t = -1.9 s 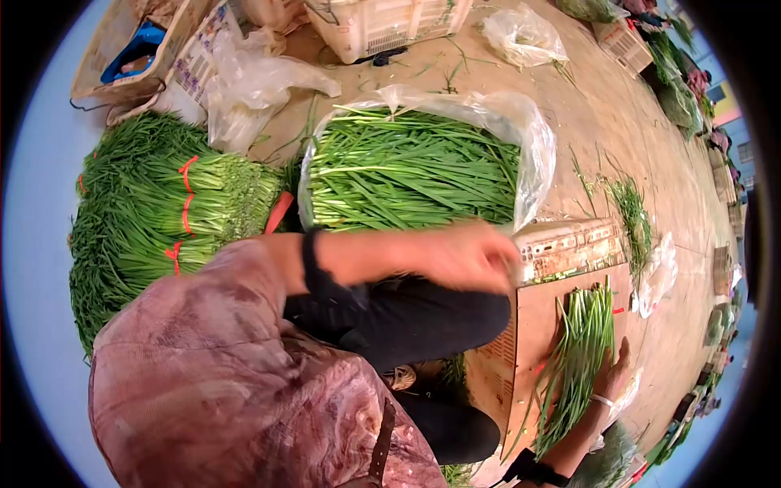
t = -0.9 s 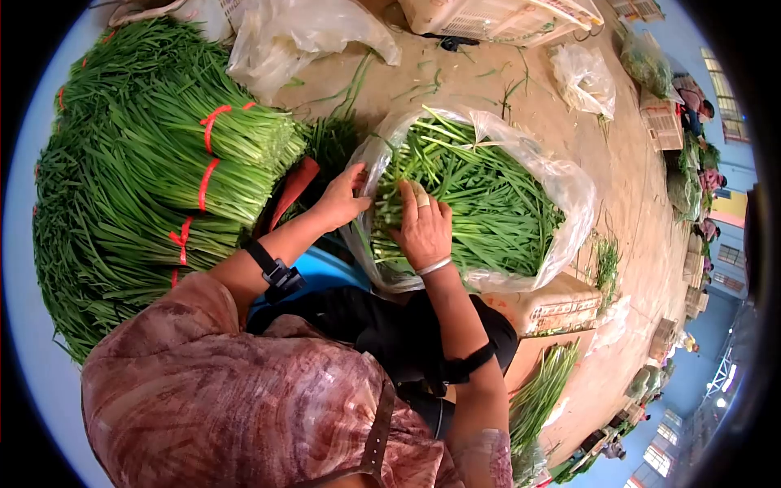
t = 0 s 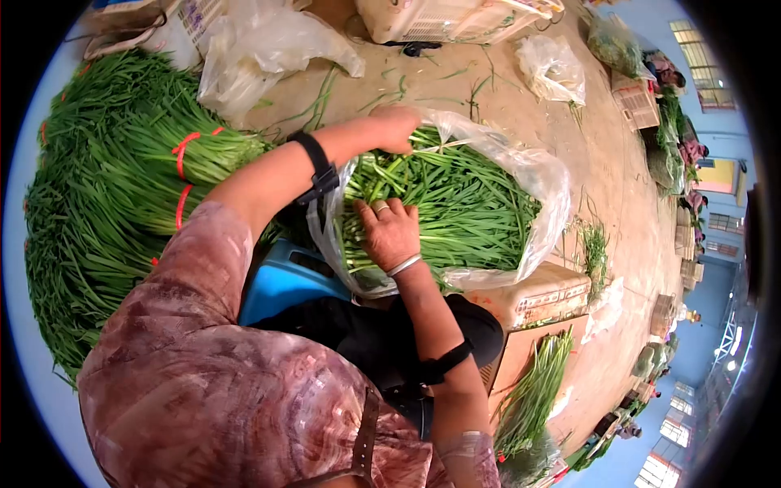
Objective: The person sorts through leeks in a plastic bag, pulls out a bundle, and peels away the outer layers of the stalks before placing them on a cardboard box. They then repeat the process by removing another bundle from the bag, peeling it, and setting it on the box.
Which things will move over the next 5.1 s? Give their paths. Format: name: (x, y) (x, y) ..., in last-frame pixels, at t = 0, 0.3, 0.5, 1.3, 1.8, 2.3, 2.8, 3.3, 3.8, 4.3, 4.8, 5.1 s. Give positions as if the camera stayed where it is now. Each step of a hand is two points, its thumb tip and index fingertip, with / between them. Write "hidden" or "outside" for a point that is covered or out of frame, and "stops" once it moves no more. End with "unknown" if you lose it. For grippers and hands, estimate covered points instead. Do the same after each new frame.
left hand: (410, 144)/(418, 122) (391, 142)/(408, 127) (388, 131)/(397, 125) (372, 215)/(392, 192) (430, 156)/(450, 142) (387, 84)/(400, 63) (353, 205)/(353, 167) (381, 217)/(382, 193) (395, 219)/(405, 191) (389, 249)/(390, 231) (402, 203)/(407, 197) (404, 204)/(417, 178)
right hand: (371, 219)/(361, 200) (371, 223)/(363, 201) (372, 219)/(364, 198) (438, 215)/(441, 192) (371, 255)/(381, 190) (379, 238)/(377, 196) (399, 224)/(395, 192) (395, 223)/(400, 192) (396, 233)/(406, 176) (418, 227)/(420, 204) (413, 233)/(416, 203) (416, 226)/(426, 195)

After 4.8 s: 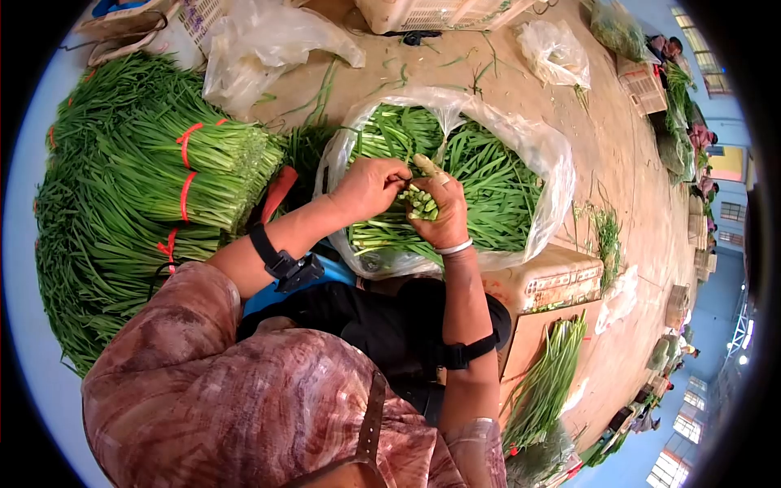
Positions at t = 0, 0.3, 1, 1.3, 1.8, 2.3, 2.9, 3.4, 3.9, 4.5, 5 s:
bundle of green leeks: (425, 203) (428, 200) (443, 205) (486, 210) (517, 222) (626, 361) outside outside (503, 465) (504, 487) (489, 470)
left hand: (400, 179)/(405, 173) (401, 179)/(412, 151) (375, 224)/(388, 202) (372, 227)/(383, 202) (429, 255)/(450, 201) (418, 253)/(444, 203) outside/(582, 457) outside (526, 458)/outside (531, 462)/(499, 485) (492, 464)/(473, 479)
right hand: (412, 209)/(413, 178) (415, 202)/(423, 170) (436, 195)/(440, 175) (508, 190)/(520, 180) (547, 200)/(557, 194) (675, 454)/(688, 431) outside outside (559, 477)/(567, 468) outside (541, 481)/(545, 475)

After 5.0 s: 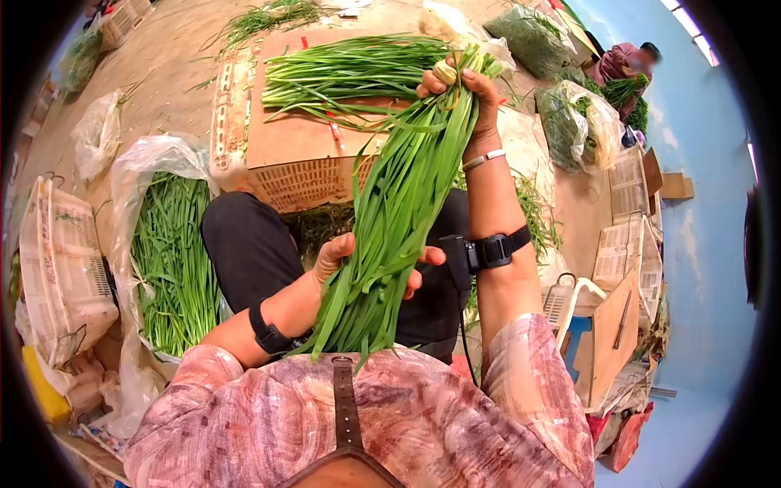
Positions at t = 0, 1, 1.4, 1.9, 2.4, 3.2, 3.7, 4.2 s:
bundle of green leeks: (403, 201) (454, 228) (447, 233) (443, 237) (421, 235) (414, 232) (409, 230) (407, 227)
left hand: (341, 235)/(427, 224) (429, 285)/(438, 270) (404, 271)/(416, 265) (371, 282)/(397, 276) (353, 289)/(373, 274) (355, 291)/(367, 274) (350, 294)/(370, 266) (349, 286)/(374, 272)
right hand: (470, 68)/(456, 64) (561, 205)/(551, 185) (538, 225)/(532, 204) (518, 221)/(502, 209) (555, 223)/(547, 222) (502, 207)/(506, 199) (511, 211)/(511, 197) (509, 214)/(518, 216)

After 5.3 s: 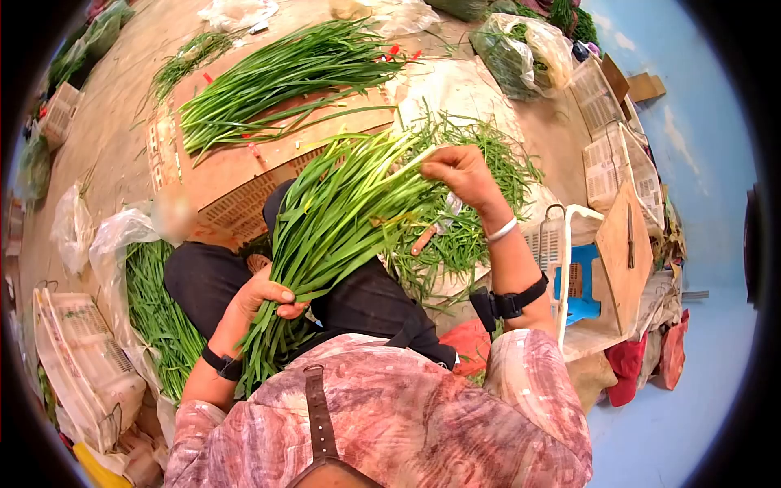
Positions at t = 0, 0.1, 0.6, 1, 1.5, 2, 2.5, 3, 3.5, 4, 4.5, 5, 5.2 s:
bundle of green leeks: (330, 222) (329, 223) (328, 220) (299, 222) (306, 220) (314, 215) (311, 213) (309, 218) (308, 216) (309, 217) (305, 216) (317, 212) (322, 211)
left hand: (287, 297)/(313, 278) (286, 296)/(313, 278) (290, 297)/(313, 272) (277, 287)/(296, 263) (280, 285)/(300, 263) (283, 277)/(304, 268) (280, 277)/(297, 276) (285, 281)/(302, 277) (278, 280)/(300, 269) (275, 284)/(299, 278) (277, 278)/(297, 273) (283, 282)/(310, 261) (282, 280)/(309, 263)
right hand: (425, 164)/(422, 162) (463, 143)/(461, 142) (422, 175)/(424, 167) (428, 220)/(424, 196) (500, 176)/(499, 167) (387, 135)/(384, 135) (516, 135)/(526, 130) (377, 203)/(384, 199) (377, 203)/(386, 187) (498, 177)/(502, 172) (391, 160)/(384, 147) (464, 121)/(462, 118) (385, 129)/(375, 124)

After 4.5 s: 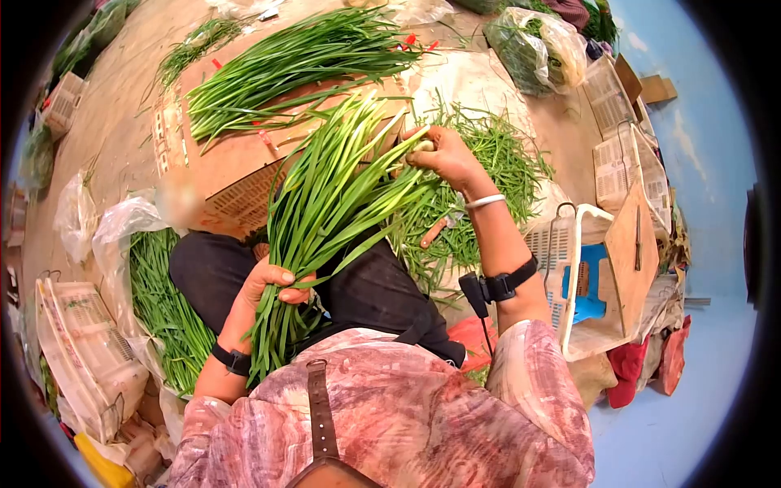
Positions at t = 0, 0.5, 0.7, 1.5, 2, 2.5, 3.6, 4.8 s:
bundle of green leeks: (320, 207) (332, 204) (337, 202) (338, 207) (334, 207) (330, 208) (329, 223) (326, 237)
left hand: (289, 272)/(310, 266) (295, 276)/(323, 254) (294, 274)/(322, 256) (293, 279)/(320, 261) (297, 278)/(322, 258) (296, 282)/(321, 253) (282, 273)/(296, 256) (276, 275)/(279, 253)
right hand: (409, 152)/(401, 138) (481, 115)/(479, 111) (402, 120)/(392, 114) (437, 169)/(424, 161) (435, 162)/(436, 166) (480, 191)/(485, 181) (457, 160)/(441, 148) (416, 201)/(420, 197)

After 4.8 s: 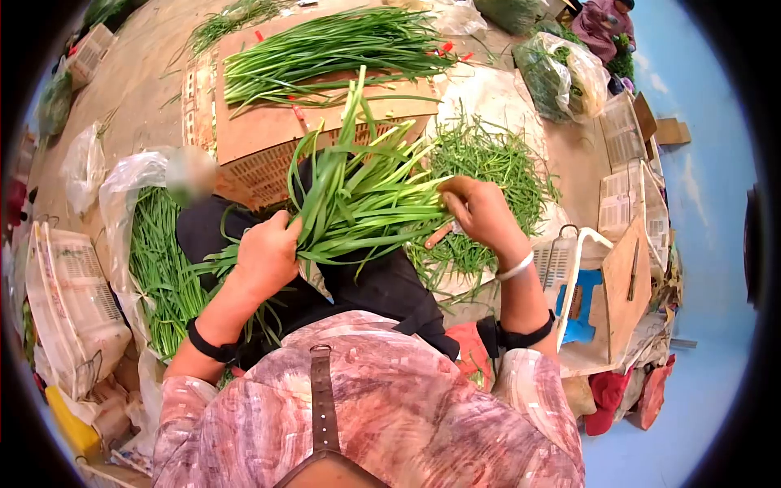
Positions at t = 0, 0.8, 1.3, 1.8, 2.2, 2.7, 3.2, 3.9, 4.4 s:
bundle of green leeks: (348, 213) (360, 214) (361, 214) (362, 212) (363, 217) (360, 219) (360, 222) (349, 238) (358, 215)
left hand: (292, 243)/(299, 222) (297, 242)/(313, 218) (300, 252)/(309, 219) (300, 245)/(324, 212) (303, 242)/(338, 210) (306, 243)/(340, 213) (307, 245)/(342, 211) (308, 241)/(341, 209) (307, 249)/(327, 196)
right hand: (440, 191)/(443, 189) (445, 134)/(443, 126) (486, 111)/(482, 115) (430, 152)/(433, 150) (501, 167)/(518, 164) (441, 154)/(443, 138) (491, 139)/(495, 130) (353, 183)/(352, 166) (481, 148)/(485, 131)

